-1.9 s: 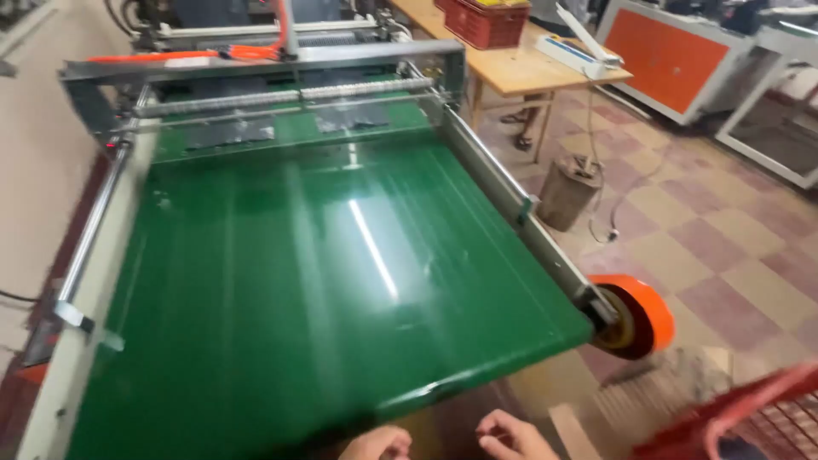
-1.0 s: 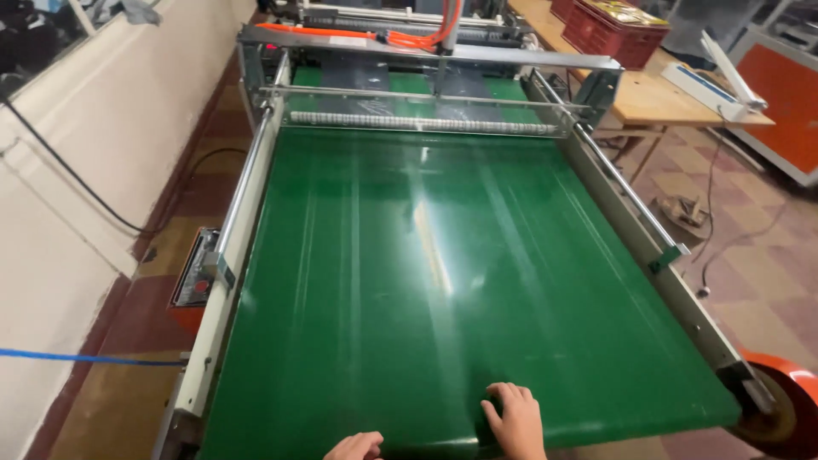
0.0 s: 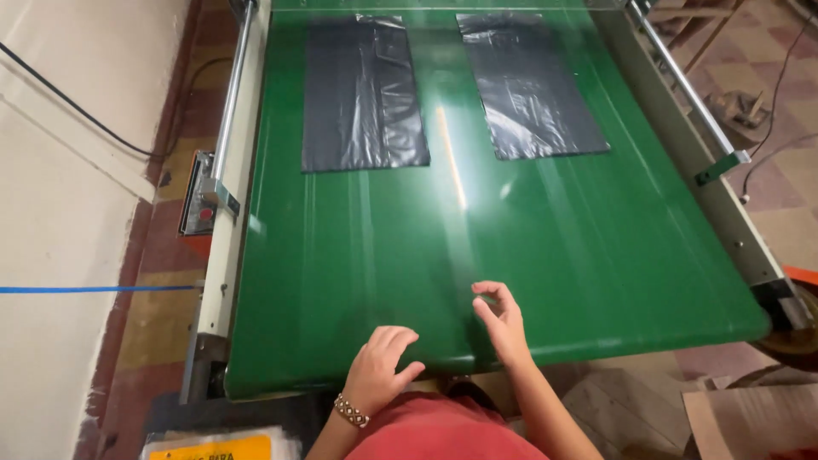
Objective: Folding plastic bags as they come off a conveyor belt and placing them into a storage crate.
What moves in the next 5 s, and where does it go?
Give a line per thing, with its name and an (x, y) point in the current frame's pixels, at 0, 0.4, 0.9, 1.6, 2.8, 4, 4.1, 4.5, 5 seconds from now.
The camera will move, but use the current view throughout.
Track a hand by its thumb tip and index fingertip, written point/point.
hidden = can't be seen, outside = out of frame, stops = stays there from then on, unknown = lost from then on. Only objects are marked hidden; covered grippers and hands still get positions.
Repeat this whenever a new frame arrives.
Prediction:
black plastic bag: (363, 92) (363, 92) (372, 227) (378, 233) (389, 246) (383, 266) (390, 267) (390, 270) (407, 284)
left hand: (423, 365)/(415, 341) (441, 367)/(422, 324) (447, 351)/(429, 324) (319, 361)/(328, 345) (342, 203)/(321, 189) (333, 266)/(308, 245) (366, 260)/(350, 236) (375, 305)/(358, 260) (400, 324)/(381, 326)
right hand: (477, 300)/(476, 290) (467, 300)/(471, 285) (475, 297)/(475, 295) (462, 325)/(446, 326) (425, 199)/(435, 186) (440, 278)/(446, 270) (407, 257)/(406, 254) (422, 261)/(433, 229) (395, 339)/(387, 326)

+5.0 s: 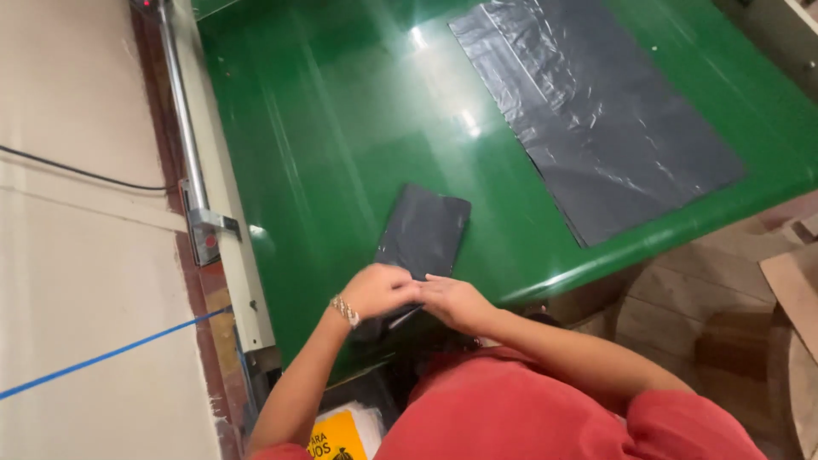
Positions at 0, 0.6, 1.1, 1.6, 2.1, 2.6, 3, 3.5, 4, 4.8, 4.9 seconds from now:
black plastic bag: (591, 109) (591, 109) (574, 109) (571, 101) (596, 138) (552, 149) (552, 149) (551, 144) (562, 169) (591, 173) (603, 178)
left hand: (423, 290)/(406, 296) (395, 240)/(375, 233) (624, 255)/(605, 202) (589, 235)/(590, 201) (563, 244)/(555, 234) (489, 99)/(476, 103) (486, 105)/(471, 91) (521, 116)/(524, 122) (470, 146)/(475, 157) (587, 224)/(582, 227) (611, 191)/(593, 202)
right hand: (422, 306)/(410, 295) (535, 228)/(533, 211) (683, 174)/(716, 168) (709, 123)/(722, 90) (805, 168)/(746, 151) (609, 78)/(615, 77) (589, 73)/(600, 40) (584, 68)/(592, 58) (655, 158)/(652, 153) (578, 222)/(569, 204) (605, 232)/(580, 222)

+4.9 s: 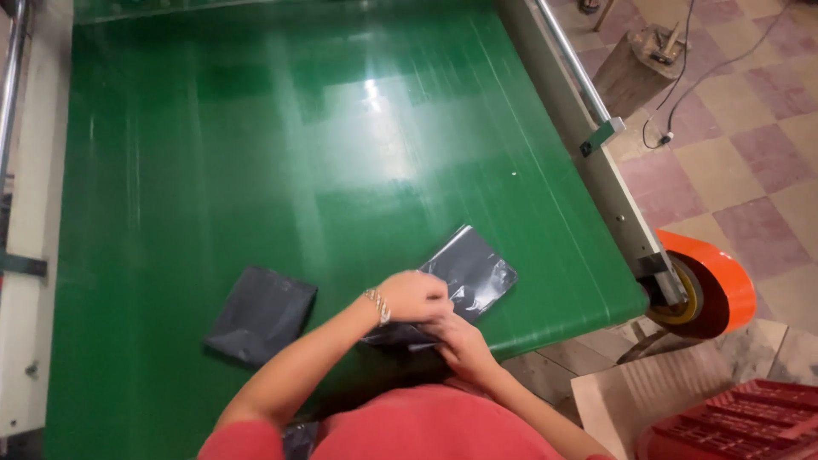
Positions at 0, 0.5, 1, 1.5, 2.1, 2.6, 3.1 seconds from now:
black plastic bag: (261, 317) (261, 317) (261, 317) (276, 323) (299, 377) outside outside
black plastic bag: (454, 284) (480, 274) (401, 301) (280, 308) (303, 367) outside outside
left hand: (448, 305)/(435, 309) (458, 253)/(440, 243) (355, 308)/(338, 299) (255, 291)/(234, 280) (285, 365)/(285, 345) outside outside
right hand: (441, 340)/(420, 327) (492, 294)/(491, 296) (410, 314)/(418, 289) (300, 310)/(308, 303) (302, 381)/(298, 317) outside outside

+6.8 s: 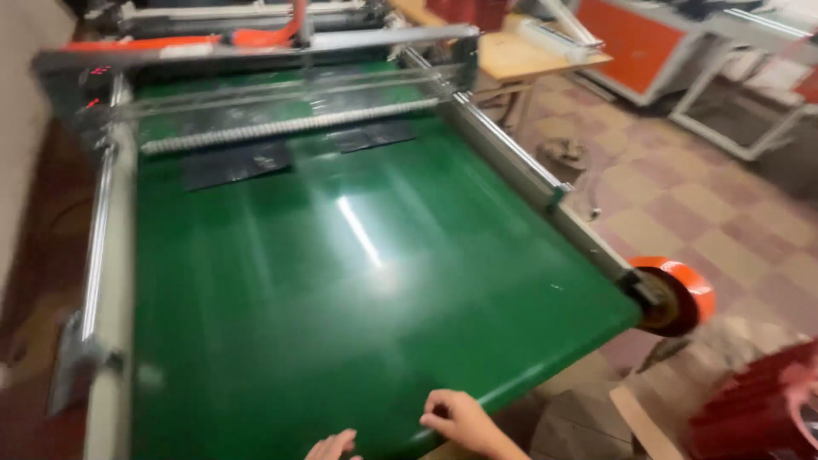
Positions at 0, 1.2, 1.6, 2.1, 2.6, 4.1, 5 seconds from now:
black plastic bag: (236, 151) (280, 337) (271, 330) (321, 364) (331, 385) (282, 342) (299, 326)
left hand: (361, 459)/(355, 433) outside/(364, 427) (362, 442)/(354, 431) (367, 424)/(364, 424) (363, 424)/(361, 418) (317, 453)/(319, 440) (236, 294)/(225, 292)
right hand: (422, 418)/(429, 420) (396, 390)/(401, 380) (363, 381)/(367, 392) (501, 451)/(497, 449) outside (384, 423)/(370, 419) (337, 266)/(342, 256)

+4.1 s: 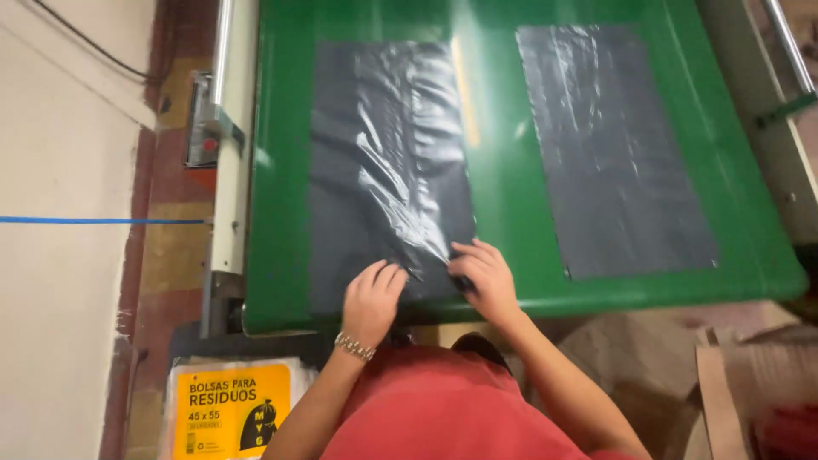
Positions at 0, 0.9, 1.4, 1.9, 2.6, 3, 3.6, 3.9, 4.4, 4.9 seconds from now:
black plastic bag: (390, 179) (401, 162) (405, 157) (402, 185) (410, 217) (416, 210) (402, 203) stops
black plastic bag: (611, 149) (611, 149) (611, 149) (611, 149) (611, 149) (611, 149) (577, 162) (593, 157) (585, 184) (554, 182)
left hand: (396, 286)/(400, 277) (350, 113)/(340, 106) (375, 125)/(383, 136) (330, 166)/(321, 163) (399, 235)/(391, 243) (388, 197)/(379, 200) (564, 284)/(568, 246) (595, 297)/(592, 257) (556, 217)/(553, 212) (517, 107)/(504, 106)
right hand: (460, 285)/(451, 278) (458, 115)/(466, 104) (446, 119)/(449, 106) (461, 210)/(454, 207) (402, 263)/(394, 254) (433, 229)/(430, 228) (666, 247)/(706, 255) (694, 223)/(707, 221) (726, 189)/(680, 205) (623, 103)/(625, 116)

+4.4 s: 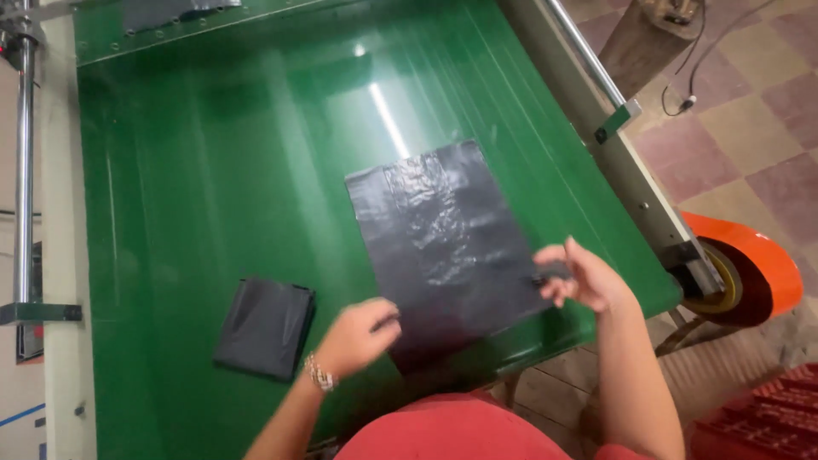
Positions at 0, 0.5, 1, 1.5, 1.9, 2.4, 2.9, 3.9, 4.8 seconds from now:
black plastic bag: (265, 328) (265, 328) (265, 328) (265, 328) (265, 328) (265, 328) (265, 328) (278, 320) outside
black plastic bag: (445, 256) (440, 241) (433, 243) (441, 266) (441, 260) (459, 278) (485, 263) (311, 293) (436, 408)
left hand: (397, 323)/(396, 316) (362, 192)/(353, 191) (392, 215)/(393, 216) (338, 241)/(377, 238) (403, 308)/(394, 297) (449, 282)/(446, 294) (452, 245)/(442, 240) (259, 299)/(233, 303) outside
right hand: (565, 239)/(534, 259) (468, 156)/(481, 162) (455, 172)/(461, 161) (507, 268)/(500, 262) (505, 273)/(497, 263) (451, 332)/(440, 324) (502, 281)/(499, 283) (296, 315)/(306, 303) outside

